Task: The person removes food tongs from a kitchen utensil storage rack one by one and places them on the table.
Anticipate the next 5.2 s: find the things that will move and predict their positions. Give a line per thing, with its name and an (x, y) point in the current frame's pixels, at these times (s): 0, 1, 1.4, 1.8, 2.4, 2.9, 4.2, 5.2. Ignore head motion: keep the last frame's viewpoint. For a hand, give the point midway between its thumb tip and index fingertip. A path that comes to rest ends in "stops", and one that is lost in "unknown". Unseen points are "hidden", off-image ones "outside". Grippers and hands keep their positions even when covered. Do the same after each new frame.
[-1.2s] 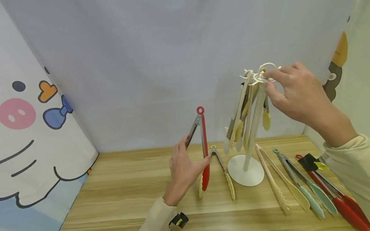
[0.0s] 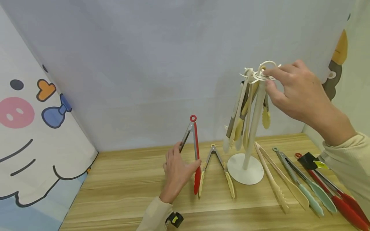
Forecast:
red-tipped steel tongs: (195, 154) (189, 159) (189, 163) (186, 165) (184, 169) (184, 171) stops
left hand: (188, 148) (185, 155) (184, 159) (184, 161) (184, 165) (184, 167) (185, 172) (186, 173)

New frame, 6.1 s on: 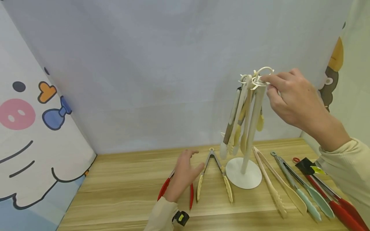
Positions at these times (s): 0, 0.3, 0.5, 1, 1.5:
left hand: (198, 155) (205, 148) (208, 144) (220, 135) unknown

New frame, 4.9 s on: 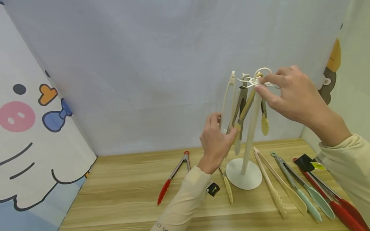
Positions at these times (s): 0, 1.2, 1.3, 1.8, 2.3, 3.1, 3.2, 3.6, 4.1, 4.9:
cream plastic tongs: (228, 113) (205, 132) (203, 134) (193, 140) (182, 144) (165, 150) (163, 151) (154, 156) (147, 161) (150, 175)
left hand: (223, 122) (204, 137) (201, 138) (192, 143) (182, 146) (167, 151) (165, 151) (156, 155) (150, 159) (147, 167)

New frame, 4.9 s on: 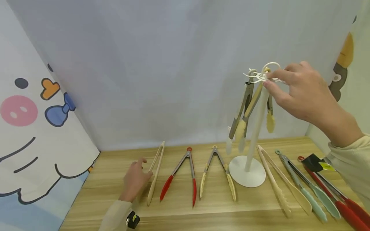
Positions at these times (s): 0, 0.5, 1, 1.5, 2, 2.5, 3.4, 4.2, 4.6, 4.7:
cream plastic tongs: (153, 172) (151, 175) (150, 177) (150, 178) (151, 179) (148, 181) stops
white rotating utensil rack: (256, 128) (256, 134) (256, 134) (256, 134) (257, 135) (256, 135) (258, 135) (258, 135) (258, 135) hidden
left hand: (150, 164) (151, 168) (151, 173) (150, 175) (157, 165) (168, 154) (198, 135) (218, 127) (227, 125) unknown

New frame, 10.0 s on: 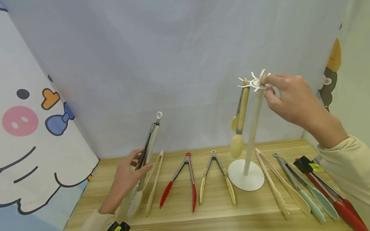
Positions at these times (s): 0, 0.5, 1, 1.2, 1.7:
white-tipped steel tongs: (145, 163) (138, 170) (133, 176) (132, 177) hidden
left hand: (150, 154) (143, 157) (139, 162) (138, 165) unknown

